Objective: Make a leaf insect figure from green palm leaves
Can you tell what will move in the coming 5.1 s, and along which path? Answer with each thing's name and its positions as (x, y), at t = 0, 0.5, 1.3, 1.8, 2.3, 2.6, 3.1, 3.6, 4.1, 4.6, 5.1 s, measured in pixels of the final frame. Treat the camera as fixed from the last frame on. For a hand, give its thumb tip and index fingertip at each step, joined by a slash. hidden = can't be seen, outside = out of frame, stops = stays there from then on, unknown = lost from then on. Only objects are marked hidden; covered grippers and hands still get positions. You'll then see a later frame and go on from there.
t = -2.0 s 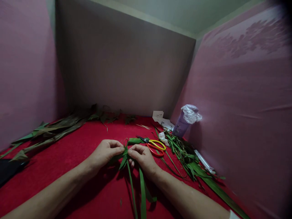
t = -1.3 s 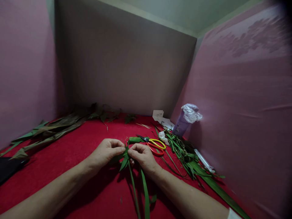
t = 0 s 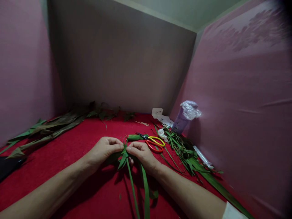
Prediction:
woven green palm leaf insect figure: (125, 152) (118, 143) stops
left hand: (126, 146)/(124, 151) (120, 138)/(117, 141) (123, 138)/(119, 142) (121, 137)/(116, 141) (119, 138)/(117, 141) (119, 139)/(117, 141) stops
right hand: (127, 148)/(129, 155) (143, 134)/(137, 137) (127, 153)/(126, 152) (125, 156)/(123, 154) (125, 157)/(124, 157) (126, 158)/(125, 158) (126, 158)/(124, 159) (123, 155)/(125, 156) (126, 151)/(126, 156) (126, 154)/(126, 161) (124, 158)/(125, 165)

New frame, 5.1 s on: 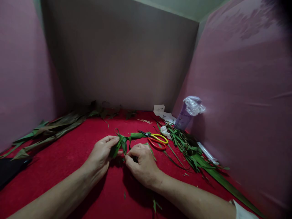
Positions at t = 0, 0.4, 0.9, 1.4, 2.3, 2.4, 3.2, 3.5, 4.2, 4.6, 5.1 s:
right hand: (127, 156)/(128, 163) (126, 157)/(127, 164) (125, 157)/(127, 160) (127, 152)/(130, 163) (123, 157)/(126, 163) (124, 157)/(125, 161) (126, 152)/(129, 154) (127, 153)/(127, 156) (129, 153)/(129, 155) (128, 154)/(129, 156) (127, 155)/(126, 153)

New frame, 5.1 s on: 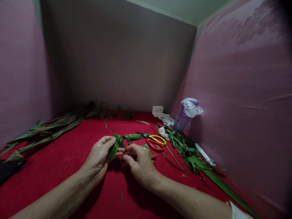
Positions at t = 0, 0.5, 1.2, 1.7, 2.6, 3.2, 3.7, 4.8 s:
woven green palm leaf insect figure: (118, 142) (117, 143) (118, 142) (118, 142) (119, 142) (118, 142) (119, 142) (123, 145)
left hand: (117, 140)/(115, 140) (116, 141)/(114, 141) (117, 140)/(115, 140) (117, 141)/(115, 141) (118, 141)/(115, 141) (118, 140)/(115, 140) (117, 140)/(115, 140) (126, 140)/(121, 141)
right hand: (125, 156)/(124, 154) (126, 153)/(123, 156) (127, 152)/(122, 152) (127, 152)/(123, 153) (130, 154)/(123, 155) (128, 152)/(122, 151) (128, 153)/(123, 154) (129, 147)/(131, 148)

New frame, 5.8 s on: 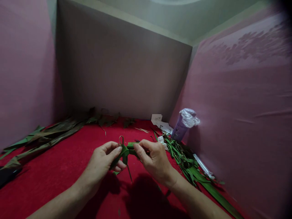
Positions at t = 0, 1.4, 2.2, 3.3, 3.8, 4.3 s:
woven green palm leaf insect figure: (125, 151) (129, 158) (133, 150) (128, 152) stops
left hand: (125, 147)/(123, 150) (131, 159)/(129, 162) (117, 139)/(121, 144) (124, 149)/(125, 151) (124, 151)/(126, 153) (127, 153)/(127, 149)
right hand: (136, 145)/(138, 157) (131, 156)/(134, 159) (137, 149)/(138, 150) (132, 153)/(130, 154) (131, 156)/(127, 155) (132, 153)/(128, 152)

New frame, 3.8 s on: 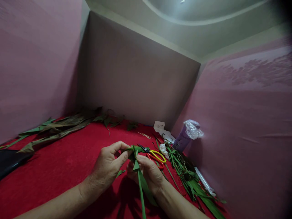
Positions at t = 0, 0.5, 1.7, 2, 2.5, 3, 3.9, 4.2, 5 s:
right hand: (136, 158)/(132, 157) (137, 154)/(134, 153) (140, 152)/(137, 156) (138, 154)/(136, 157) (132, 159)/(129, 156) (133, 158)/(132, 158) (138, 153)/(138, 159) (134, 156)/(135, 163) (135, 156)/(136, 159)

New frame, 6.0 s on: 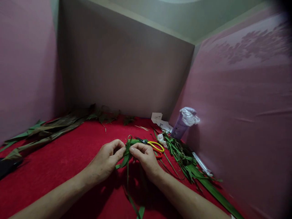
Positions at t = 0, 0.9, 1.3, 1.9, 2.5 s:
left hand: (128, 148)/(126, 154) (123, 138)/(125, 148) (124, 139)/(127, 149) (128, 145)/(126, 151) (129, 151)/(126, 150)
right hand: (130, 149)/(131, 154) (132, 148)/(136, 152) stops

